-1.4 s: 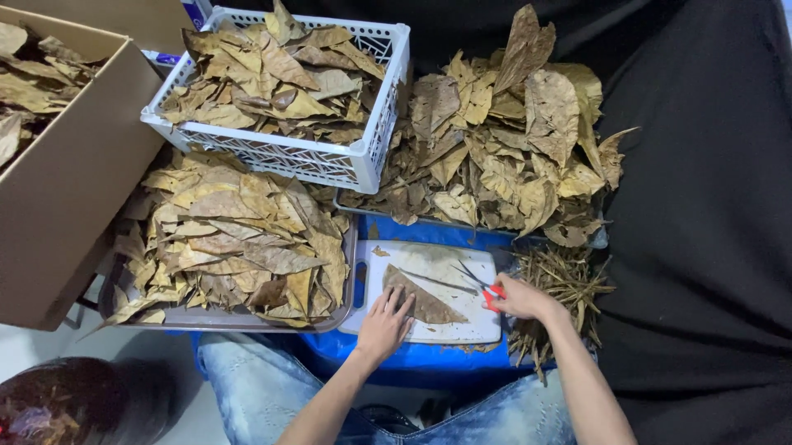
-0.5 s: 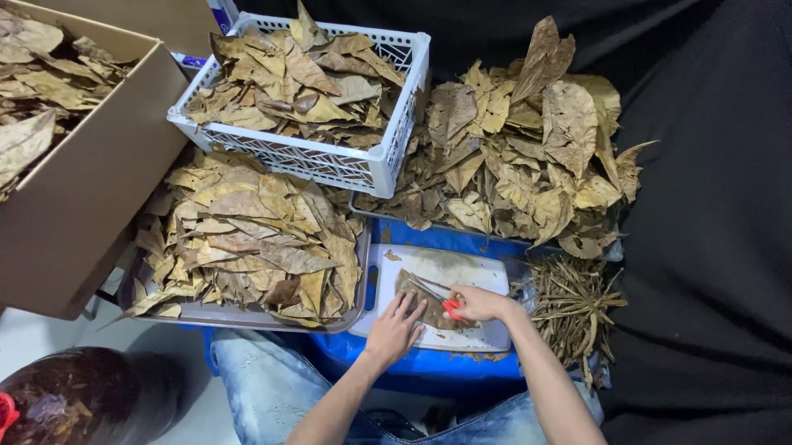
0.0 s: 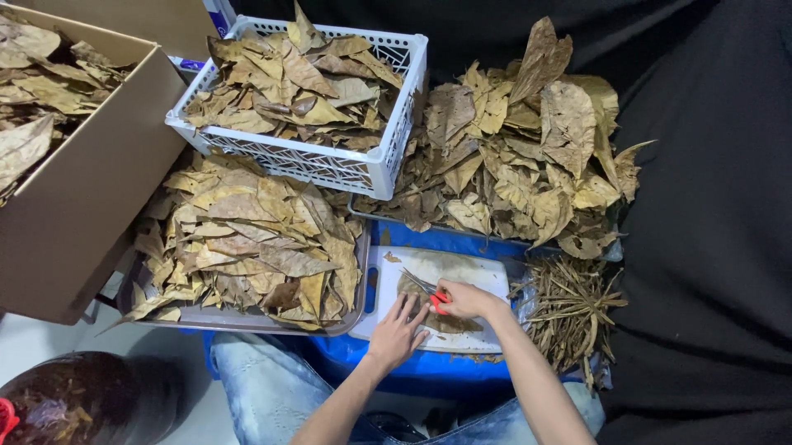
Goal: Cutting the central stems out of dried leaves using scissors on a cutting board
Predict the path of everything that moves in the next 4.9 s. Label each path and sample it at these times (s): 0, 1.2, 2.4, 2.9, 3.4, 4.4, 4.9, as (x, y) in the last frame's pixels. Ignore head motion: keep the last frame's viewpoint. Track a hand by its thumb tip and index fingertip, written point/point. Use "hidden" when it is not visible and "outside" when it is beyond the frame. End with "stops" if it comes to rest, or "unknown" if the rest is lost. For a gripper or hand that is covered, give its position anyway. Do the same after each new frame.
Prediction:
red-handled scissors: (433, 297) (452, 289) (466, 273) stops
grey-brown dried leaf: (427, 308) (426, 311) (421, 308) (432, 309) (419, 300) (274, 253) (266, 247)
thin leaf stem: hidden (423, 279) (403, 266) (300, 209) hidden hidden (365, 251)
left hand: (430, 332)/(429, 307) (424, 325)/(418, 306) (421, 331)/(418, 307) (408, 315)/(412, 296) (417, 303)/(413, 299) (269, 266)/(268, 254) (298, 255)/(295, 239)
right hand: (439, 308)/(441, 300) (460, 302)/(458, 285) (414, 279)/(414, 273) (305, 221)/(297, 213) (431, 318)/(428, 297) (294, 256)/(296, 247) (370, 259)/(368, 253)

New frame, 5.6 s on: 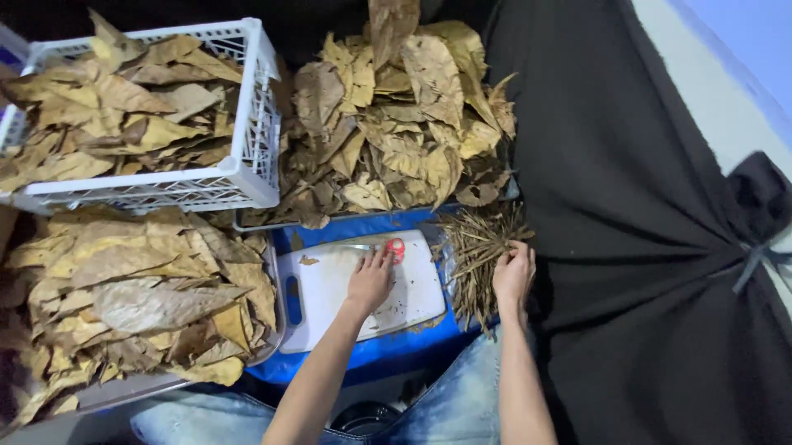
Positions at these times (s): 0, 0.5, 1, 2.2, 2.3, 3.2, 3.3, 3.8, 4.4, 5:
red-handled scissors: (389, 250) (389, 250) (389, 250) (389, 250) (377, 250) (393, 270) (400, 284) (382, 289) (384, 287) (387, 278)
left hand: (392, 277)/(391, 254) (352, 210)/(349, 210) (325, 188)/(317, 159) (351, 317)/(352, 292) (353, 315)/(350, 291) (355, 303)/(357, 279) (355, 304)/(357, 278) (356, 306)/(358, 279) (356, 306)/(358, 278) (347, 310)/(357, 284)
right hand: (509, 255)/(511, 245) (398, 195)/(401, 185) (344, 180)/(340, 159) (375, 267)/(374, 257) (382, 260)/(375, 246) (391, 281)/(397, 276) (399, 294)/(404, 293) (377, 312)/(390, 293) (382, 307)/(384, 285) (390, 293)/(386, 272)

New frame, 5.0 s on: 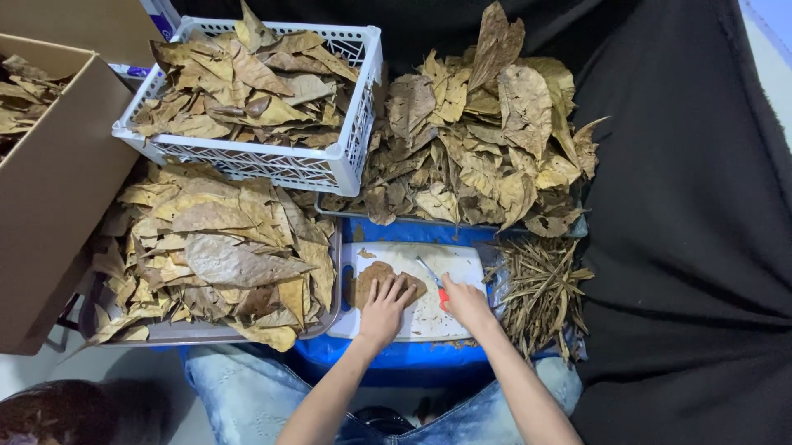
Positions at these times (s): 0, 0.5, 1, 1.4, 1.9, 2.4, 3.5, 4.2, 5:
left hand: (399, 310)/(413, 288) (390, 310)/(403, 301) (389, 310)/(404, 300) (393, 309)/(411, 299) (396, 320)/(409, 299) (409, 320)/(406, 292) stops
right hand: (443, 304)/(443, 283) (445, 250)/(447, 251) (431, 239)/(436, 241) (483, 268)/(480, 261) (469, 292)/(467, 285) (438, 302)/(444, 293) (445, 322)/(445, 307) (444, 314)/(440, 303) (435, 309)/(431, 298)

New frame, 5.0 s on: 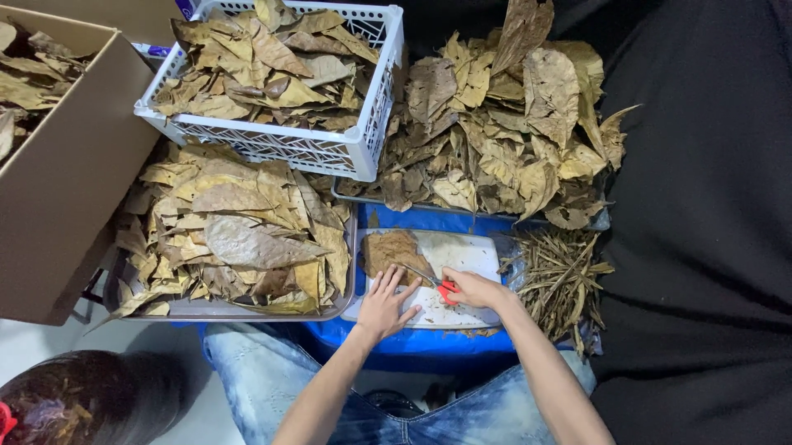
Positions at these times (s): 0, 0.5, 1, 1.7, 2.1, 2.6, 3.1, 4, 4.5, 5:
red-handled scissors: (441, 287) (439, 286) (438, 286) (435, 284) (432, 284) (431, 283) (429, 281) stops
brown dried leaf: (395, 258) (397, 258) (397, 260) (398, 259) (399, 260) (401, 262) (402, 263) (404, 265) stops
right hand: (448, 297)/(443, 286) (445, 297)/(440, 284) (444, 293)/(439, 282) (443, 298)/(434, 279) (439, 299)/(435, 283) (436, 296)/(431, 281) (436, 294)/(429, 275) (431, 292)/(426, 276) stops

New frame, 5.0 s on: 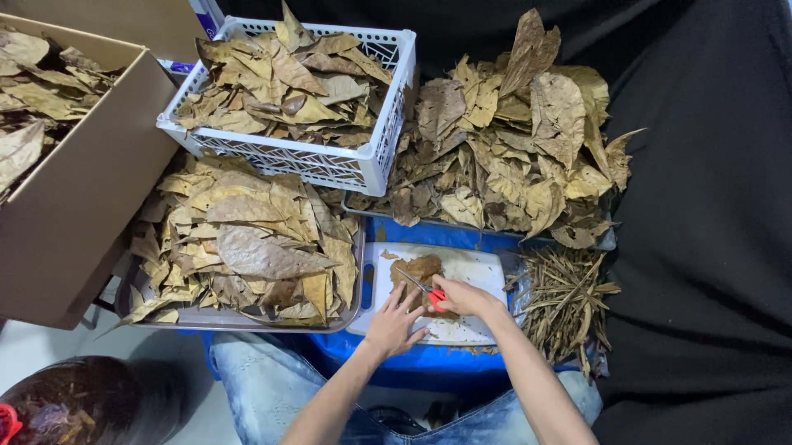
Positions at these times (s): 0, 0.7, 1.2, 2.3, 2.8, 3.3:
red-handled scissors: (431, 293) (430, 292) (429, 290) (478, 275) (479, 291) (479, 291)
brown dried leaf: (416, 281) (418, 281) (420, 294) (424, 297) (410, 295) (423, 295)
small brown leaf piece: hidden hidden (427, 264) (427, 264) (416, 269) (290, 242)
left hand: (428, 332)/(425, 309) (430, 335)/(429, 310) (430, 335)/(425, 313) (426, 324)/(427, 307) (426, 324)/(428, 309) (415, 314)/(410, 303)
right hand: (436, 307)/(434, 293) (437, 305)/(429, 285) (435, 304)/(427, 286) (476, 297)/(474, 281) (432, 280)/(429, 270) (316, 242)/(307, 236)

